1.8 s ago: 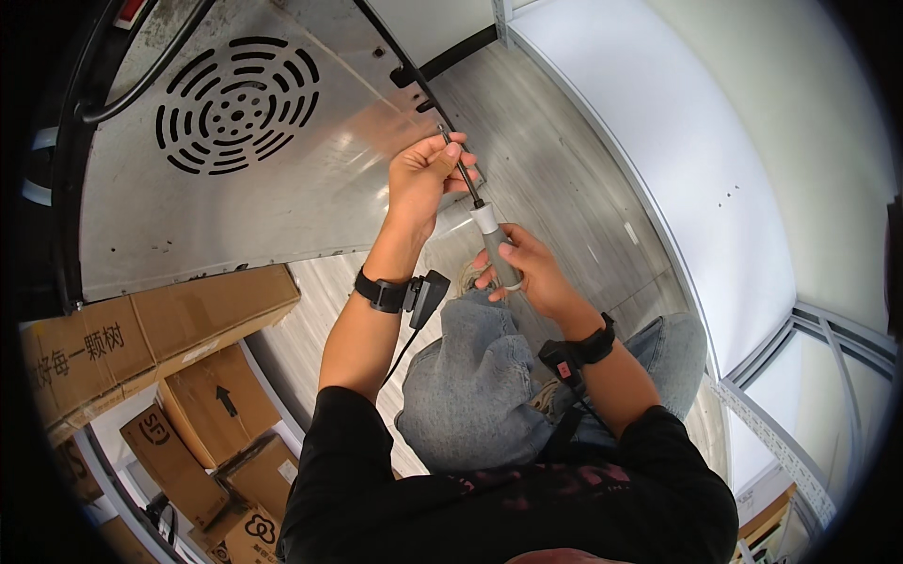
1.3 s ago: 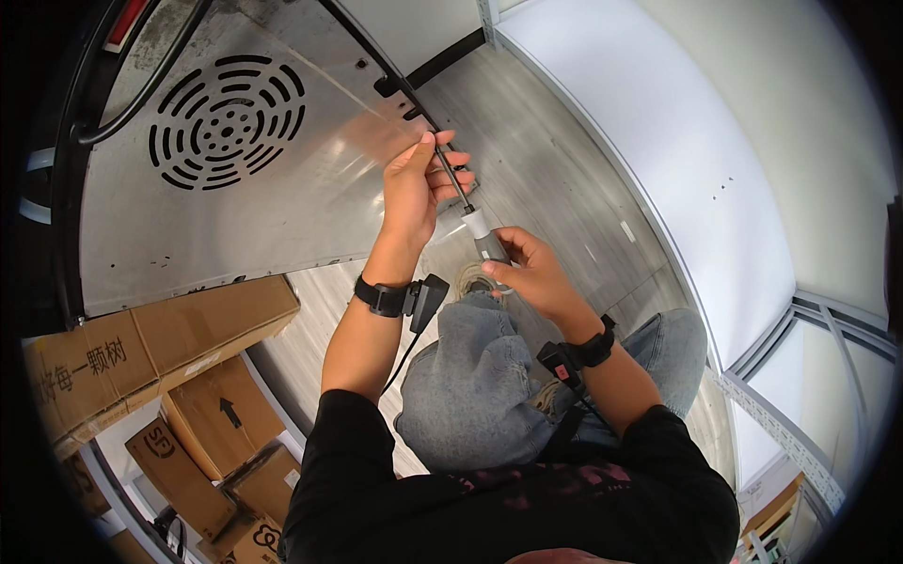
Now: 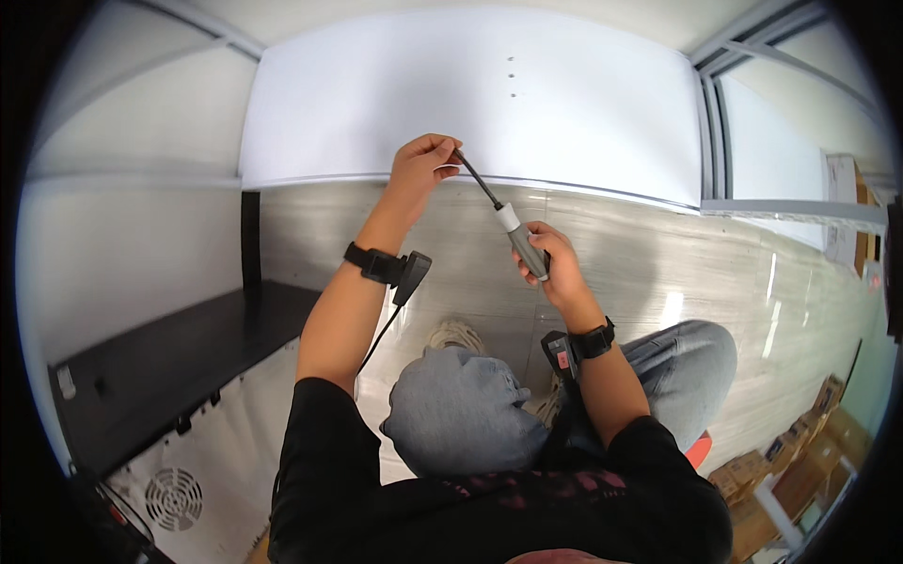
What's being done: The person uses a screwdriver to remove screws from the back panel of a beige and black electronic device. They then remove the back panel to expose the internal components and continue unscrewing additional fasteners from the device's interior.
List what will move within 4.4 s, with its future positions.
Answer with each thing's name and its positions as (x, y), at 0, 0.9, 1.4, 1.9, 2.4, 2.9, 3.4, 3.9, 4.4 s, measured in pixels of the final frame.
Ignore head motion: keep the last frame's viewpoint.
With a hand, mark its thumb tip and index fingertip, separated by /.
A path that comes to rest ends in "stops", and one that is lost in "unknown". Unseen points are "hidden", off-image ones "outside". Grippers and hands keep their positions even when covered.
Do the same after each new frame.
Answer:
gray-handled screwdriver: (508, 217) (558, 224) (440, 278) (406, 325) (392, 321) (399, 307) stops
small metal screw: (456, 148) (527, 125) stops
left hand: (449, 140)/(458, 146) (501, 111)/(499, 108) (381, 257)/(393, 247) (341, 310)/(351, 296) (331, 306)/(338, 290) (336, 289)/(344, 273) (342, 282)/(351, 268) (346, 283)/(355, 272) (342, 279)/(351, 285)
right hand: (534, 235)/(516, 233) (576, 247)/(562, 242) (467, 283)/(457, 285) (431, 323)/(421, 323) (418, 321)/(408, 320) (427, 307)/(416, 307) (421, 322)/(417, 296) (417, 330)/(411, 315) (413, 333)/(412, 316)

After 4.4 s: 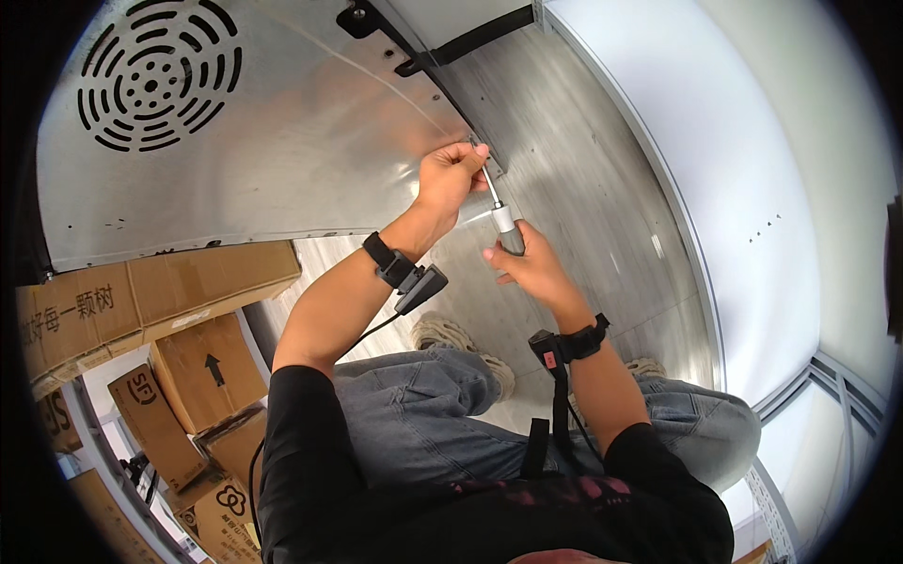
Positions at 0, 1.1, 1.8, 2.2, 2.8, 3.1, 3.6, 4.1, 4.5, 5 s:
gray-handled screwdriver: (502, 217) (499, 219) (502, 219) (500, 219) (536, 227) (622, 243) (664, 296) (664, 316) (644, 265) (509, 224)
small metal screw: (473, 140) (468, 145) (469, 146) (475, 149) (534, 155) (706, 192) (751, 238) (750, 239) (754, 230) (754, 230)
left hand: (484, 148)/(486, 161) (481, 148)/(483, 156) (482, 147)/(487, 147) (467, 138)/(484, 142) (510, 140)/(524, 140) (648, 155)/(655, 161) (716, 213)/(713, 214) (718, 214)/(716, 211) (684, 191)/(679, 195) (479, 157)/(492, 158)
right hand: (489, 253)/(497, 239) (499, 264)/(500, 236) (506, 259)/(499, 237) (505, 264)/(500, 236) (533, 263)/(533, 240) (607, 274)/(612, 254) (645, 316)/(651, 301) (643, 331)/(650, 318) (625, 286)/(629, 276) (510, 250)/(509, 244)

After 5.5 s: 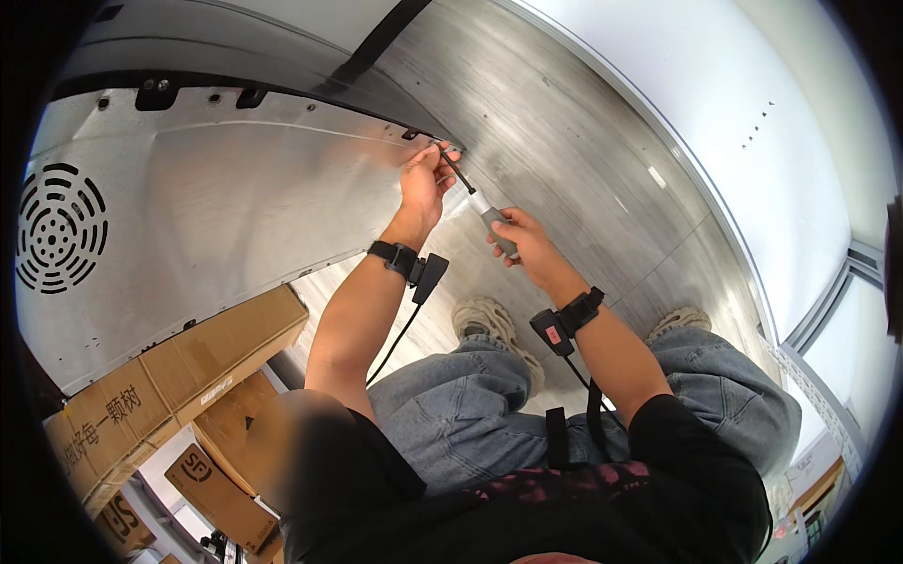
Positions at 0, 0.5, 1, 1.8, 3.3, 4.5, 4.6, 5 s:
right hand: (496, 222)/(493, 221) (507, 210)/(497, 219) (488, 224)/(503, 204) (499, 221)/(500, 207) stops

